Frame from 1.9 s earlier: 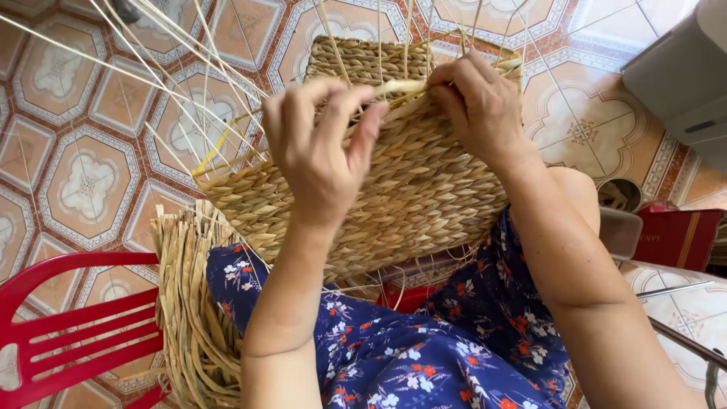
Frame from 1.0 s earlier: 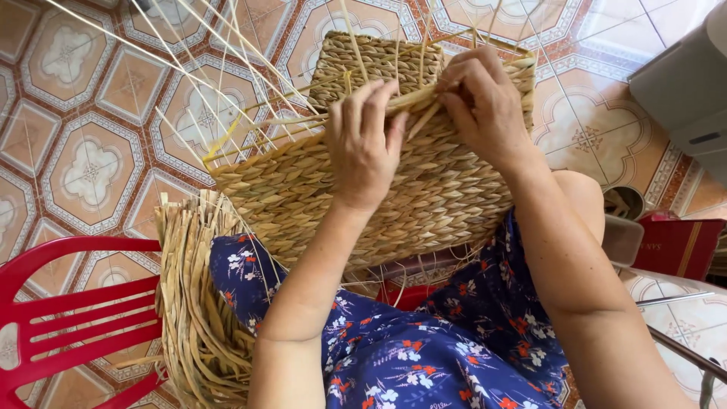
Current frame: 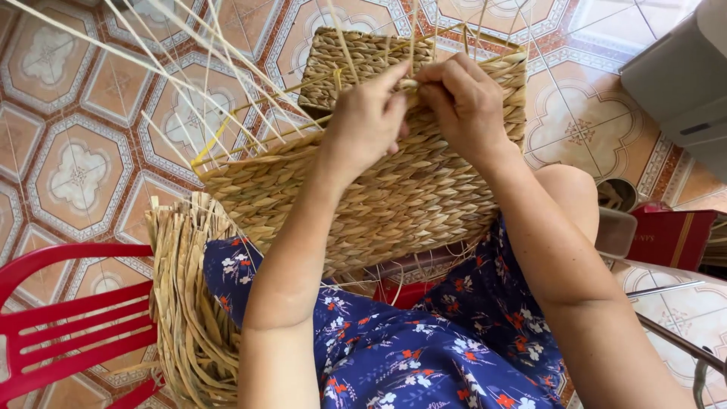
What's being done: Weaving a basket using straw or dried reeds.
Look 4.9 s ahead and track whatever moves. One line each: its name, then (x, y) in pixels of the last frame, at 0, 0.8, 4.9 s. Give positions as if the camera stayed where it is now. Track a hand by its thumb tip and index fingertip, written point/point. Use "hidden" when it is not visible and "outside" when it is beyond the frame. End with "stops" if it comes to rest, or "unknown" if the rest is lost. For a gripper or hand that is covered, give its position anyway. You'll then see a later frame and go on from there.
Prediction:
large woven reed basket: (384, 182) (388, 177) (399, 156)
dried reed strand: (407, 86) (406, 132) (419, 136)
left hand: (397, 96)/(407, 70) (398, 102)/(382, 106) (200, 234)/(194, 238)

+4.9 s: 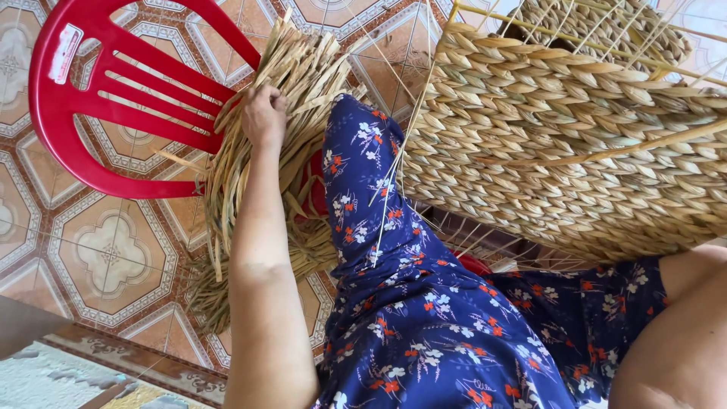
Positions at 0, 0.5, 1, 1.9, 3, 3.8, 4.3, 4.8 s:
large woven reed basket: (568, 148) (568, 148) (568, 148) (558, 173) (563, 169) (561, 174) (564, 171) (575, 174)
dried reed strand: (625, 148) (625, 148) (625, 148) (651, 147) (616, 88) (633, 101) (657, 112) (621, 94)
long dried reed strand: (270, 97) (228, 48) (303, 68) (520, 126) (568, 127) (587, 159) (492, 128) (559, 87)
left hand: (282, 100)/(275, 100) (224, 31)/(229, 30) unknown

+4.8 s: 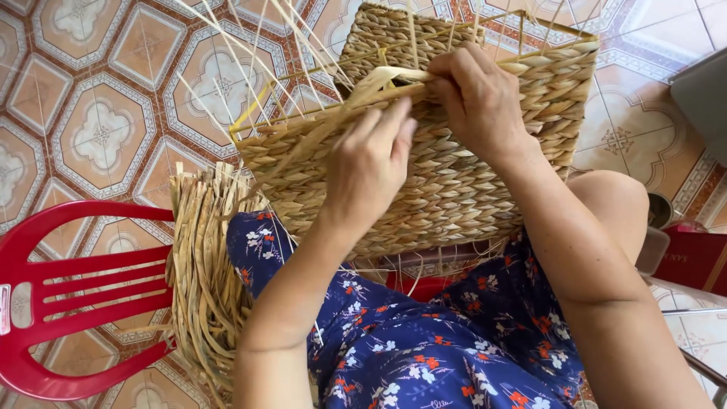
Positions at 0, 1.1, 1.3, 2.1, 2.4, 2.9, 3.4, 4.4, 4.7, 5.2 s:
dried reed strand: (392, 95) (403, 133) (424, 102) (380, 86) (396, 108) (418, 135) (422, 126) (426, 96) (427, 98) hidden
long dried reed strand: (324, 127) (374, 111) (306, 183) (373, 175) (374, 158) hidden hidden (386, 119) stops
left hand: (418, 123)/(409, 104) (381, 124)/(366, 113) (400, 143)/(398, 96) (401, 141)/(398, 134) (397, 102)/(394, 82) (405, 106)/(403, 82) (412, 109)/(404, 94) (378, 110)/(380, 92) (383, 109)/(383, 98) (384, 101)/(377, 94)
right hand: (433, 78)/(439, 73) (425, 85)/(430, 80) (433, 79)/(443, 73) (419, 95)/(415, 86) (436, 97)/(417, 87) (414, 43)/(412, 41) (439, 75)/(429, 77) (446, 50)/(437, 50) (434, 62)/(423, 59) (438, 62)/(424, 62)

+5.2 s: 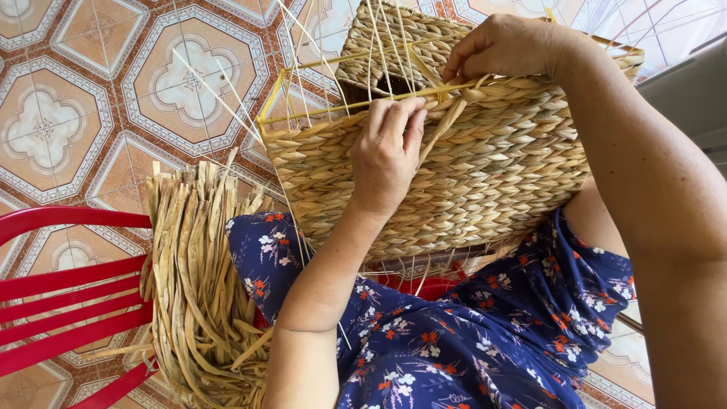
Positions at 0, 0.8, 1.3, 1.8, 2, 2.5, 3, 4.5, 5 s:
long dried reed strand: (435, 136) (435, 136) (435, 136) (435, 136) (435, 136) (435, 136) (435, 136) (320, 94) (291, 83)
left hand: (423, 112)/(419, 105) (427, 116)/(422, 108) (438, 105)/(425, 103) (428, 107)/(419, 111) (437, 113)/(429, 105) (440, 98)/(430, 104) (379, 136)/(373, 143) (403, 105)/(400, 80) (358, 64)/(387, 68)

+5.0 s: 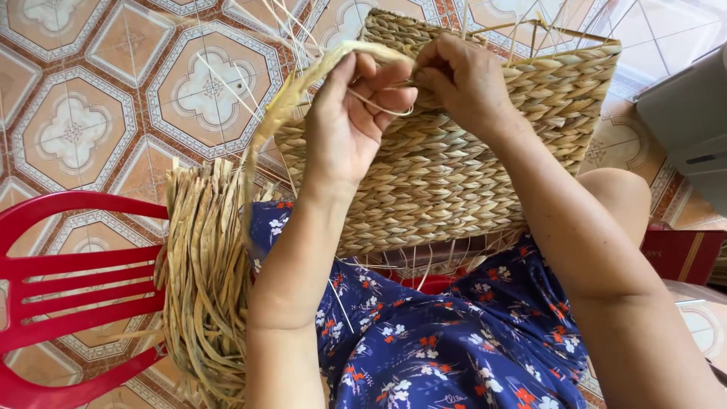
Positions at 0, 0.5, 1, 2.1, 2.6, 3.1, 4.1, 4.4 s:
large woven reed basket: (443, 157) (439, 158) (443, 160) (443, 157) (431, 155) (439, 145) (454, 147) (443, 162)
long dried reed strand: (298, 85) (290, 165) (283, 161) (352, 140) (321, 161) (321, 161) (321, 161) (277, 205)
long dried reed strand: hidden hidden hidden hidden hidden (204, 221) (83, 340) (333, 145)
left hand: (358, 66)/(383, 71) (365, 120)/(352, 95) (378, 110)/(385, 102) (345, 113)/(332, 116) (238, 172)/(235, 160) (217, 205)/(211, 202) outside (377, 141)/(374, 128)
right hand: (421, 74)/(428, 65) (410, 87)/(419, 81) (426, 77)/(426, 82) (398, 89)/(406, 85) (525, 136)/(511, 135) (538, 172)/(534, 169) (522, 166)/(517, 168) (421, 111)/(420, 81)

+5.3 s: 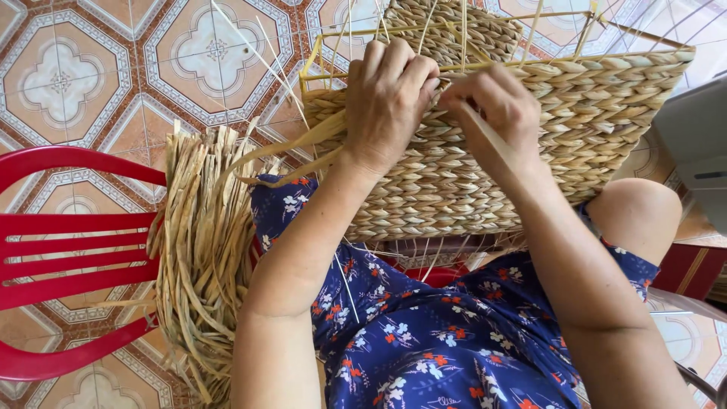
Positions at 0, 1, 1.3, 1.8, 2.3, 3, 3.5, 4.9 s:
long dried reed strand: (312, 166) (302, 76) (350, 111) (372, 83) (288, 94) (303, 109) (359, 68) (335, 104)
long dried reed strand: (312, 136) (303, 134) (292, 134) (267, 143) (289, 151) (280, 162) (256, 137) (342, 135)
left hand: (437, 77)/(429, 70) (411, 88)/(405, 83) (425, 33)/(425, 34) (385, 84)/(355, 40) (404, 108)/(392, 89) (401, 77)/(402, 63) (397, 98)/(377, 87) (250, 111)/(243, 57)
right hand: (443, 96)/(451, 97) (429, 62)/(432, 56) (448, 52)/(450, 43) (420, 65)/(420, 60) (420, 60)/(427, 51) (422, 64)/(423, 49) (393, 72)/(404, 60) (399, 66)/(394, 63)

